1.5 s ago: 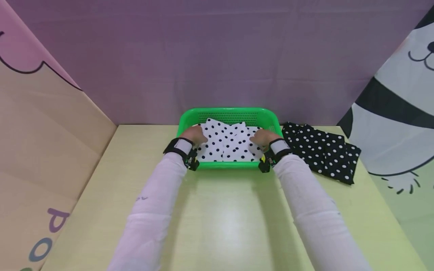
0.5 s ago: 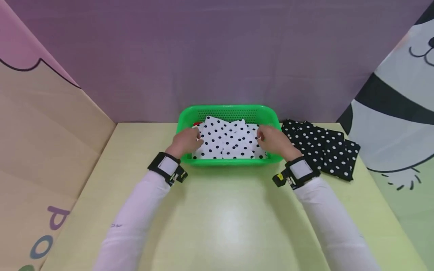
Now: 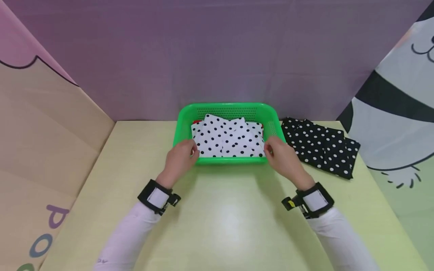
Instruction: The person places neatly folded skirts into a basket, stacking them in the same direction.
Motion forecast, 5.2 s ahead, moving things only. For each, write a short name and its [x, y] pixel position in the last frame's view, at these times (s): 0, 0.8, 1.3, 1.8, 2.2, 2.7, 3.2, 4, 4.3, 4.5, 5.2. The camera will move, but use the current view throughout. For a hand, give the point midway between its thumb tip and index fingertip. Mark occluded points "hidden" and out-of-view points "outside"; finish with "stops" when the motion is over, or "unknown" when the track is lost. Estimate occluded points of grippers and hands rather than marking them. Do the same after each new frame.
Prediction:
black skirt with white polka dots: [320, 147] [320, 147] [320, 147] [320, 147] [320, 146] [319, 148] [320, 152] [321, 162] [322, 165] [323, 169] [323, 179]
left hand: [197, 152] [186, 176] [188, 180] [194, 183] [201, 188] [206, 190] stops
right hand: [267, 149] [277, 176] [289, 164] [297, 155] [302, 152] [302, 155] [306, 162] [312, 176] [314, 180] [315, 184] [318, 199]

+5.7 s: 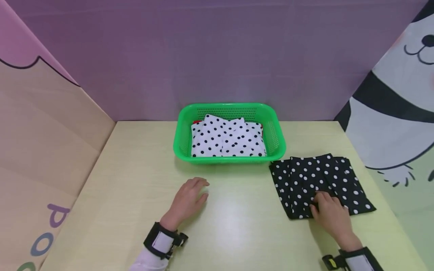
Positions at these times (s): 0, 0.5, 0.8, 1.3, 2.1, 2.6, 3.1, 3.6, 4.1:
black skirt with white polka dots: [319, 186] [312, 190] [306, 192] [296, 193] [275, 193] [268, 194] [257, 195] [248, 195] [239, 197]
left hand: [209, 189] [217, 190] [227, 192] [243, 199] [252, 209] [245, 209] [235, 209] [225, 208] [213, 208]
right hand: [315, 205] [306, 210] [300, 211] [289, 213] [267, 216] [259, 216] [279, 198] [279, 200] [269, 203]

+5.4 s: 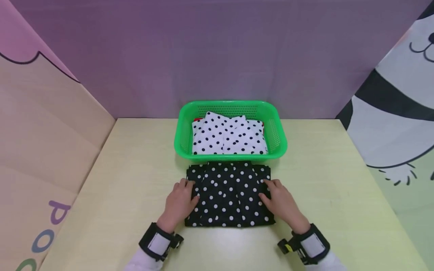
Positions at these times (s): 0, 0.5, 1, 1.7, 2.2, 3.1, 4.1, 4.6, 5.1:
black skirt with white polka dots: [229, 194] [229, 194] [229, 194] [230, 196] [231, 198] [233, 194] [233, 176] [234, 165] [233, 164]
left hand: [198, 189] [196, 190] [196, 190] [198, 189] [197, 192] [196, 196] [197, 176] [199, 166] [199, 165]
right hand: [263, 187] [266, 185] [266, 187] [264, 191] [265, 192] [269, 190] [269, 173] [269, 162] [269, 161]

